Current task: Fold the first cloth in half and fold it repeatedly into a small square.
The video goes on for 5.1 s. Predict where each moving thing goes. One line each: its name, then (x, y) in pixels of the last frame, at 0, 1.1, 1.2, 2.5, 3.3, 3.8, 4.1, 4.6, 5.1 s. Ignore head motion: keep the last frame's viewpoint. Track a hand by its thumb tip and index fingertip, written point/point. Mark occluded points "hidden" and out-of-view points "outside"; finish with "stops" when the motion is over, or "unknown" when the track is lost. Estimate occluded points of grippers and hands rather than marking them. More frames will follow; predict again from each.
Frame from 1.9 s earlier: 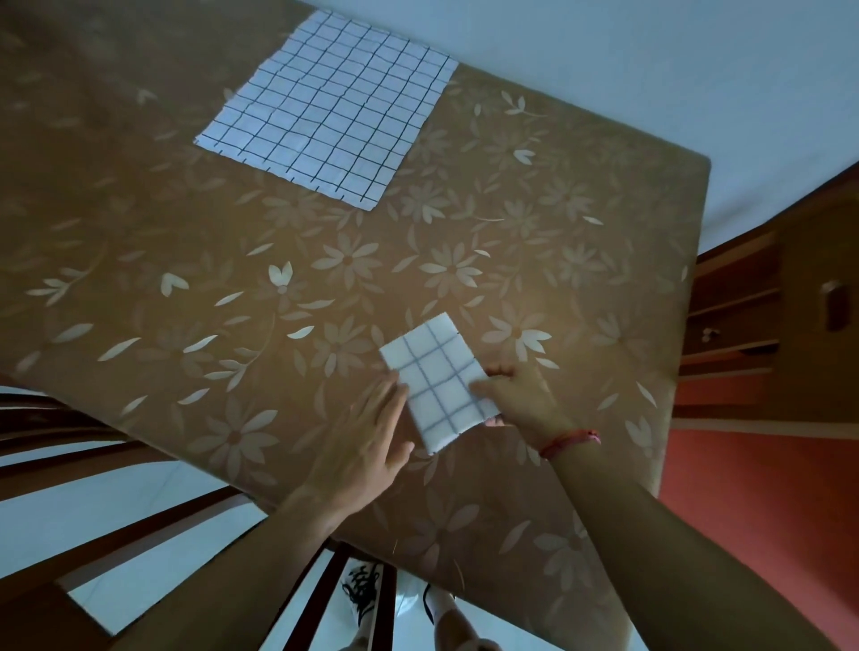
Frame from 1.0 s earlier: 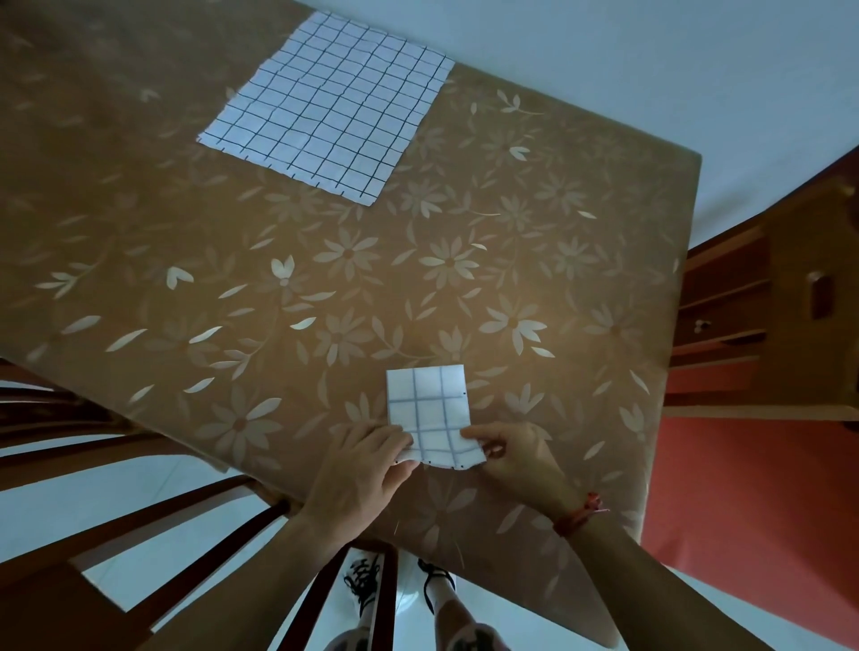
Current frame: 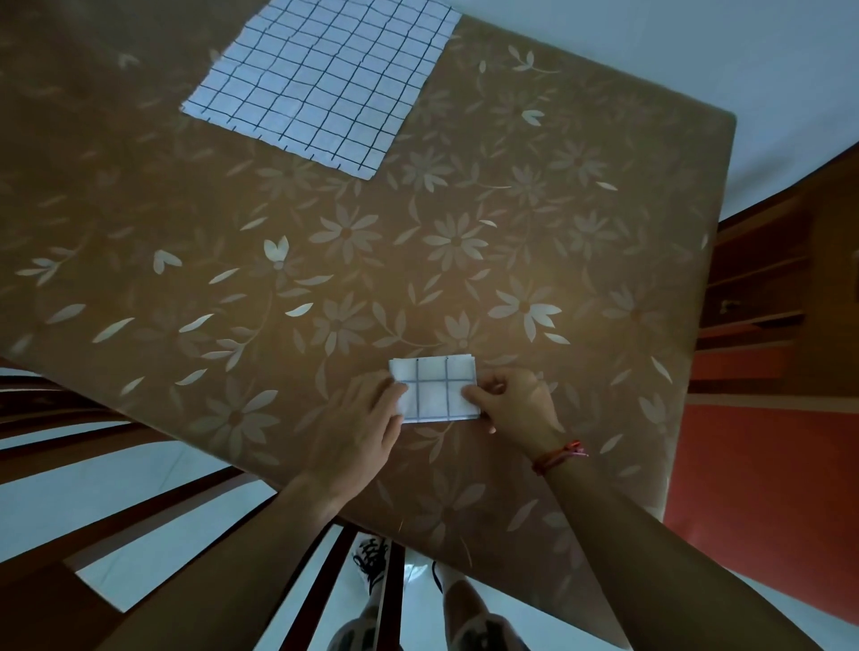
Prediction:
white checked cloth: (435, 388) (448, 379) (446, 379) (433, 388) (522, 362) (555, 335) (563, 316) (573, 316) (577, 313)
left hand: (396, 415)/(399, 389) (397, 413)/(397, 370) (395, 414)/(396, 370) (392, 386)/(403, 362) (484, 346)/(485, 337) (517, 310)/(519, 305) (527, 299)/(529, 291) (538, 299)/(542, 290) (550, 300)/(548, 290)
right hand: (467, 386)/(469, 392) (405, 388)/(408, 361) (402, 395)/(411, 363) (459, 394)/(463, 341) (561, 381)/(571, 389) (599, 351)/(595, 358) (602, 327)/(599, 330) (609, 326)/(608, 328) (608, 317)/(611, 300)

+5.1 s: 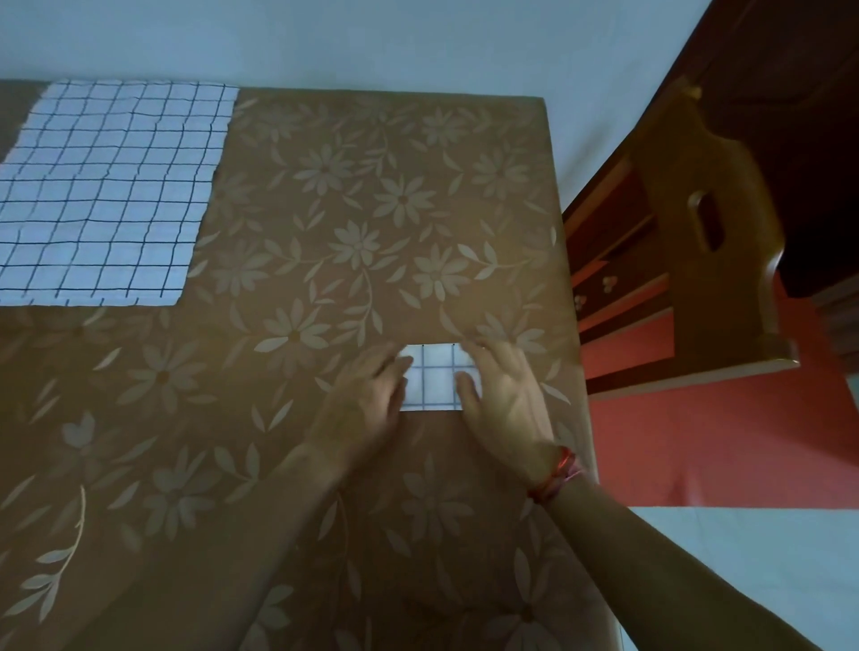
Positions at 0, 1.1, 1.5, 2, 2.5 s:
left hand: (401, 376)/(404, 358) (389, 346)/(384, 348) (388, 385)/(388, 396) (390, 384)/(392, 398) (388, 382)/(390, 403)
right hand: (468, 371)/(469, 347) (491, 349)/(481, 339) (488, 375)/(487, 380) stops

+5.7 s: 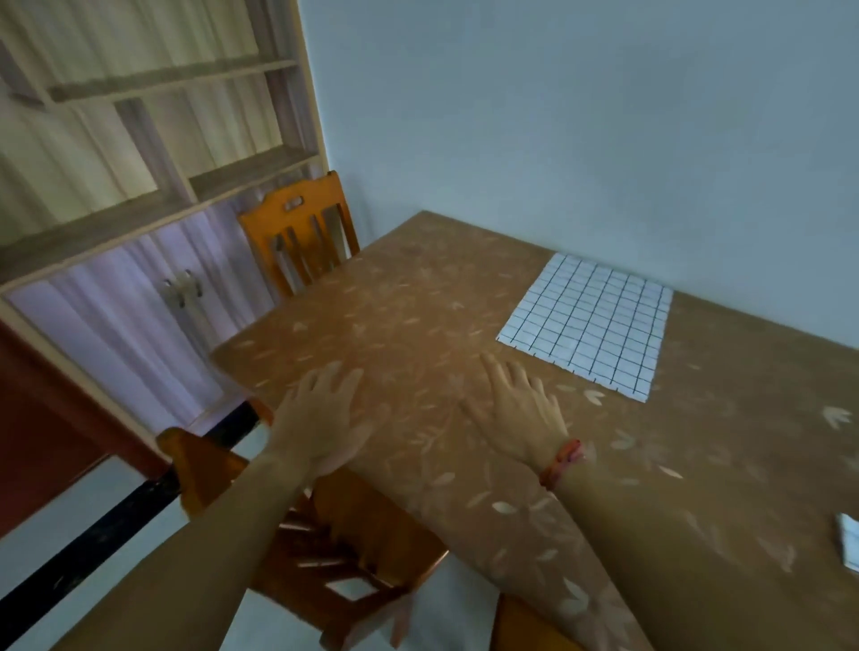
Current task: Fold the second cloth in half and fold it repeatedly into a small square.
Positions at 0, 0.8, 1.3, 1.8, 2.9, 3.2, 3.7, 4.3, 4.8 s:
white checked cloth: (592, 322) (592, 322) (592, 322) (592, 322) (584, 323) (584, 325) (577, 322) (551, 348) (516, 394)
left hand: (384, 402)/(358, 367) (452, 351)/(448, 345) (484, 348)/(473, 344) (532, 351)/(520, 347) (538, 353)/(533, 334) (519, 340)/(527, 339) (516, 331)/(518, 332) (469, 350)/(472, 352) (407, 399)/(408, 399)
right hand: (459, 395)/(483, 351) (508, 377)/(541, 372) (541, 360)/(574, 356) (588, 370)/(613, 365) (590, 375)/(616, 369) (579, 375)/(606, 363) (591, 375)/(607, 365) (611, 420)/(608, 419) (573, 490)/(574, 489)

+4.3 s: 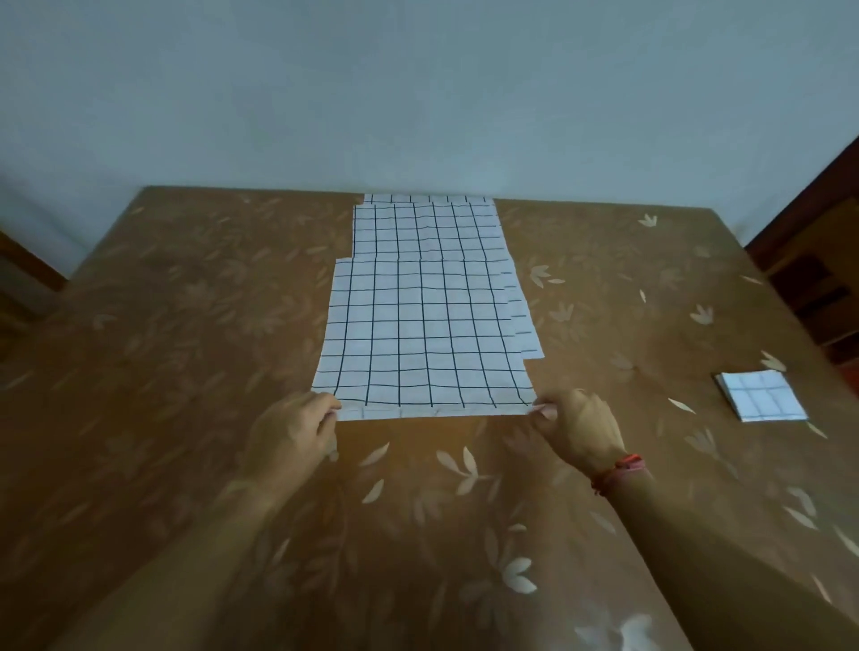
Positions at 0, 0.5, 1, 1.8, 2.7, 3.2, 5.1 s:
white checked cloth: (423, 336) (412, 460) (383, 581) (392, 515) (398, 482) (391, 485) (395, 491)
left hand: (326, 414)/(333, 414) (265, 586)/(267, 595) outside (271, 457)/(272, 462) (279, 521)/(258, 476) (364, 613)/(372, 564) (318, 616)/(292, 553)
right hand: (540, 411)/(534, 409) (565, 563)/(564, 560) (568, 628)/(579, 630) (529, 545)/(534, 545) (505, 499)/(519, 481) (465, 523)/(475, 486) (503, 602)/(525, 553)

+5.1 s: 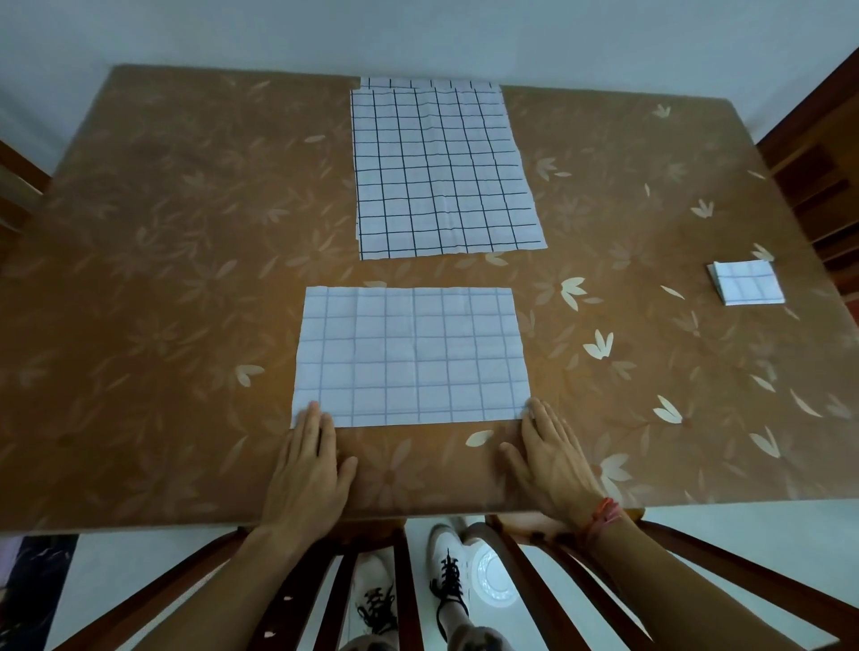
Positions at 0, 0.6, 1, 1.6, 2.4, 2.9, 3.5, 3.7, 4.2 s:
white checked cloth: (412, 356) (412, 355) (414, 354) (412, 368) (442, 414) (437, 431) (429, 441) (428, 427) (420, 398)
left hand: (351, 449)/(321, 409) (388, 444)/(375, 401) (387, 443)/(376, 399) (437, 468)/(415, 414) (378, 480)/(433, 441) (375, 486)/(385, 475) (343, 482)/(365, 458) (340, 461)/(361, 454) (334, 410)/(342, 430)
right hand: (505, 442)/(524, 410) (535, 382)/(532, 401) (514, 368)/(523, 387) (496, 426)/(498, 427) (534, 458)/(530, 433) unknown

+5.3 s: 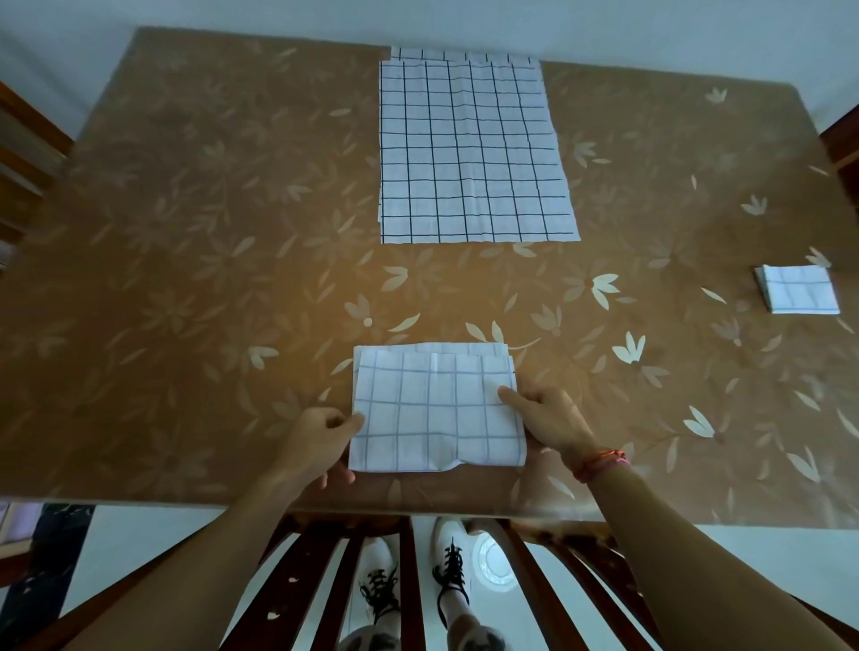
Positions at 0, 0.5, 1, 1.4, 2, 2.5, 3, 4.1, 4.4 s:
left hand: (362, 416)/(357, 438) (358, 457)/(353, 453) (361, 448)/(358, 439) (364, 451)/(358, 429) (385, 428)/(381, 384) (389, 416)/(377, 372) (406, 440)/(390, 393) (404, 423)/(377, 354) (427, 445)/(413, 393)
right hand: (499, 391)/(506, 415) (496, 449)/(499, 446) (503, 451)/(527, 470) (511, 456)/(527, 460) (502, 424)/(520, 407) (438, 450)/(460, 399) (413, 453)/(429, 410) (500, 462)/(514, 419) (500, 465)/(509, 416)

